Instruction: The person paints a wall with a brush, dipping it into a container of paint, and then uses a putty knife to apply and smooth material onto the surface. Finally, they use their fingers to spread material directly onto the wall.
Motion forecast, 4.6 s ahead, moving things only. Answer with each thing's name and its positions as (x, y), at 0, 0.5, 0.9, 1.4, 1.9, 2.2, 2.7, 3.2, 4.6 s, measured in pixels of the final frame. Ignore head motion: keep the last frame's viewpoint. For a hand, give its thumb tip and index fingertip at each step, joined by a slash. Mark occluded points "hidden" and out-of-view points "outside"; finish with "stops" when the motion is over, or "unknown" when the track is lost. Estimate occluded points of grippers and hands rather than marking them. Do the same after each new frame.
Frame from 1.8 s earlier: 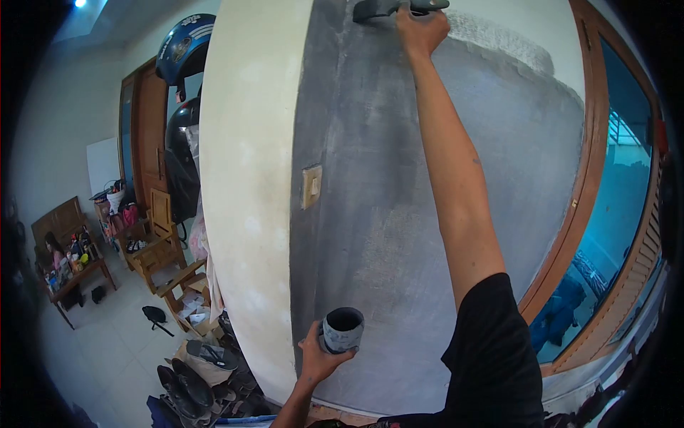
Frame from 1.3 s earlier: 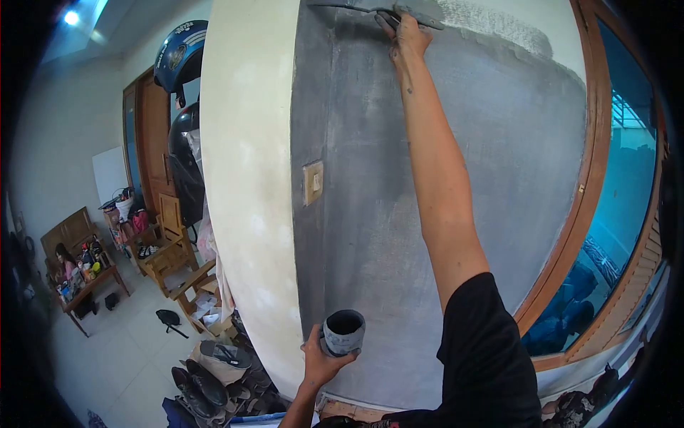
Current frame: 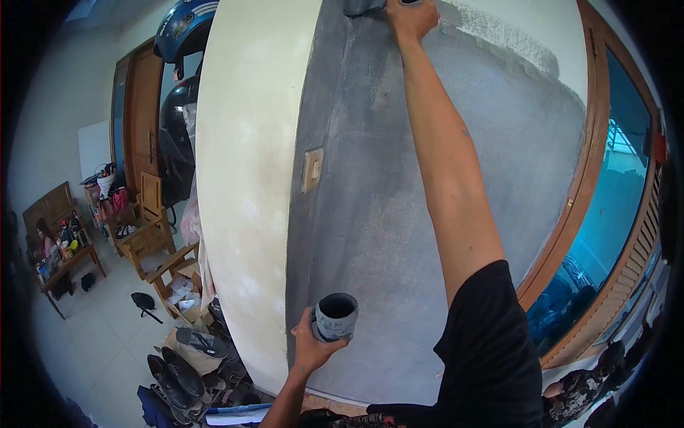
gray paint cup: (335, 318) (340, 322) (349, 332) (397, 333) (409, 330) (416, 325) (415, 329) (393, 334) (402, 336)
gray paintbrush: (379, 3) (377, 6) (369, 0) (543, 41) (549, 51) (535, 40) (509, 22) (478, 5) (559, 58)
left hand: (349, 339)/(324, 311) (354, 345)/(331, 315) (357, 354)/(337, 322) (404, 353)/(389, 323) (417, 350)/(403, 321) (424, 346)/(410, 318) (421, 350)/(407, 320) (399, 356)/(384, 323) (414, 356)/(398, 328)
right hand: outside/(414, 2) outside outside (558, 27)/(564, 33) (563, 34)/(567, 45) outside outside outside (569, 46)/(574, 51)

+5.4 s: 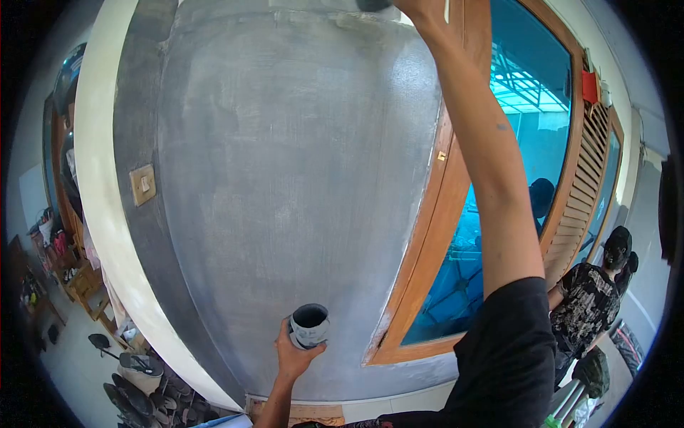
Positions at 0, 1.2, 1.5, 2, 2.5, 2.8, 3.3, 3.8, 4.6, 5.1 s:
gray paint cup: (309, 326) (335, 330) (342, 327) (343, 327) (336, 329) (332, 327) (316, 333) (263, 339) (227, 362) (230, 369)
gray paintbrush: (381, 3) outside (442, 16) (452, 20) (414, 6) (390, 9) outside (427, 68) (284, 395) (297, 376)
left hand: (325, 344)/(301, 319) (352, 347)/(326, 323) (357, 345)/(333, 319) (353, 344)/(332, 320) (349, 347)/(326, 321) (346, 345)/(323, 319) (328, 351)/(305, 325) (272, 358)/(252, 328) (231, 378)/(216, 347) (238, 384)/(218, 356)
right hand: outside outside (449, 2)/(458, 7) (459, 3)/(464, 1) outside outside outside (454, 88)/(458, 75) (297, 392)/(290, 395) (308, 378)/(305, 379)

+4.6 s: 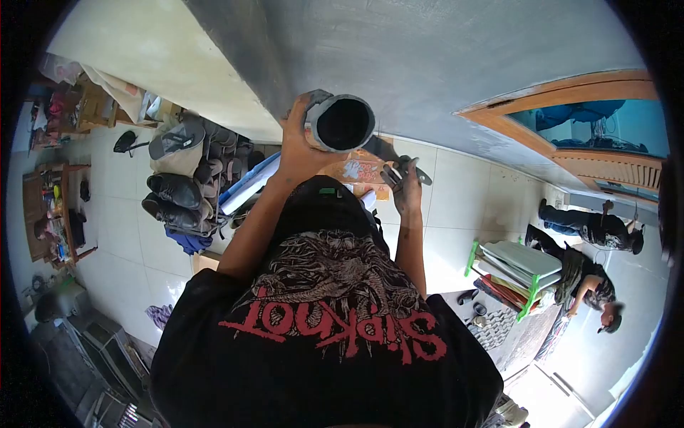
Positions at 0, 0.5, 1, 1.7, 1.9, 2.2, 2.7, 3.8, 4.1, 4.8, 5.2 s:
gray paint cup: (340, 123) (331, 126) (355, 111) (318, 103) (315, 109) (310, 124) (306, 121) (375, 131) (420, 148) (447, 161) (440, 167)
gray paintbrush: (393, 157) (427, 138) (434, 147) (447, 147) (432, 158) (438, 190) (473, 152) (491, 124) (513, 147) (536, 185) (506, 191)
left hand: (347, 152)/(319, 97) (345, 152)/(307, 105) (369, 134)/(350, 96) (332, 127)/(297, 96) (331, 129)/(292, 98) (322, 143)/(278, 115) (322, 144)/(274, 117) (383, 158)/(353, 107) (420, 171)/(409, 124) (448, 186)/(441, 142) (443, 193)/(431, 144)
right hand: (415, 158)/(399, 157) (444, 147)/(434, 144) (439, 151)/(435, 150) (438, 148)/(445, 126) (453, 198)/(440, 179) (473, 180)/(466, 161) (466, 116)/(468, 107) (544, 98)/(531, 99) (558, 134)/(544, 124) (560, 179)/(551, 185) (508, 199)/(504, 181)

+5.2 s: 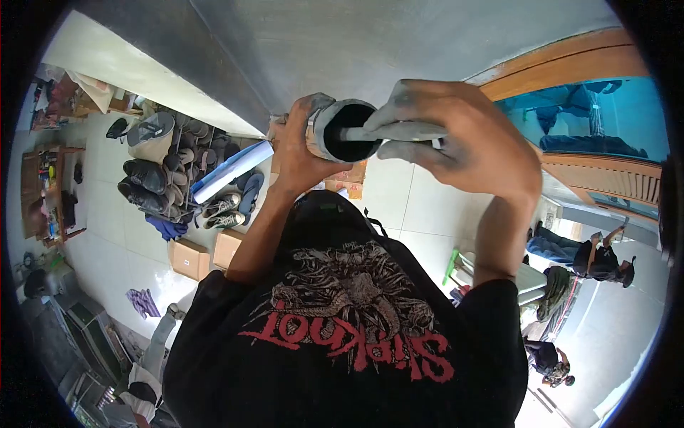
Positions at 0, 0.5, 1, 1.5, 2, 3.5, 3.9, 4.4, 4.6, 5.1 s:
gray paint cup: (343, 131) (360, 136) (457, 132) (502, 133) (501, 124) (522, 130) (527, 113) (549, 73) (583, 20) hidden
gray paintbrush: (390, 133) (395, 130) (527, 153) (614, 169) (641, 187) (653, 229) hidden hidden hidden hidden
left hand: (353, 163)/(325, 102) (364, 163)/(344, 104) (465, 161)/(447, 112) (504, 164)/(492, 113) (493, 160)/(488, 107) (516, 161)/(521, 108) (521, 150)/(520, 93) (543, 120)/(532, 44) (582, 79)/outside unknown
right hand: (397, 145)/(382, 117) (416, 145)/(399, 132) (535, 168)/(529, 155) (613, 183)/(622, 156) (641, 217)/(653, 175) (659, 229)/(661, 222) unknown

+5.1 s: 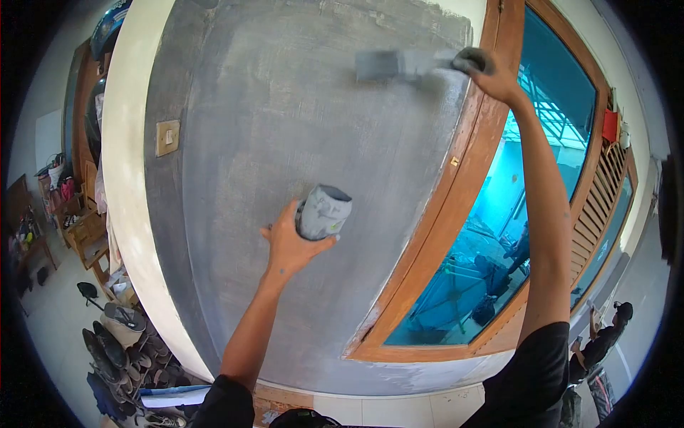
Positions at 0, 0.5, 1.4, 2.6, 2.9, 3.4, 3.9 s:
gray paint cup: (323, 213) (301, 262) (346, 283) (353, 284) (354, 283) (353, 285) (340, 290)
gray paintbrush: (419, 65) (462, 27) (517, 51) (508, 57) (519, 62) (509, 61) hidden
left hand: (334, 241)/(309, 211) (314, 284)/(291, 255) (356, 305)/(332, 277) (364, 305)/(341, 278) (365, 304)/(342, 277) (365, 306)/(342, 278) (352, 312)/(328, 283)
right hand: (455, 66)/(456, 64) (488, 32)/(501, 37) (544, 63)/(553, 62) (531, 67)/(541, 69) (540, 72)/(551, 73) (534, 70)/(545, 70) (489, 28)/(501, 32)

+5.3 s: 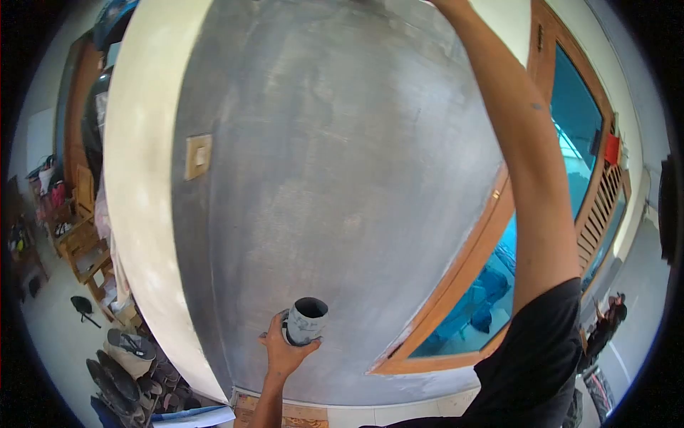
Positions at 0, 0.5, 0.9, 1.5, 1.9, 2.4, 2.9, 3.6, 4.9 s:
gray paint cup: hidden (345, 320) (323, 331) (296, 328) (323, 324) (303, 347) (286, 350) (309, 346) (321, 344)
gray paintbrush: hidden (550, 91) (548, 93) (544, 95) (542, 97) (489, 55) (397, 11) (450, 22) (476, 42)

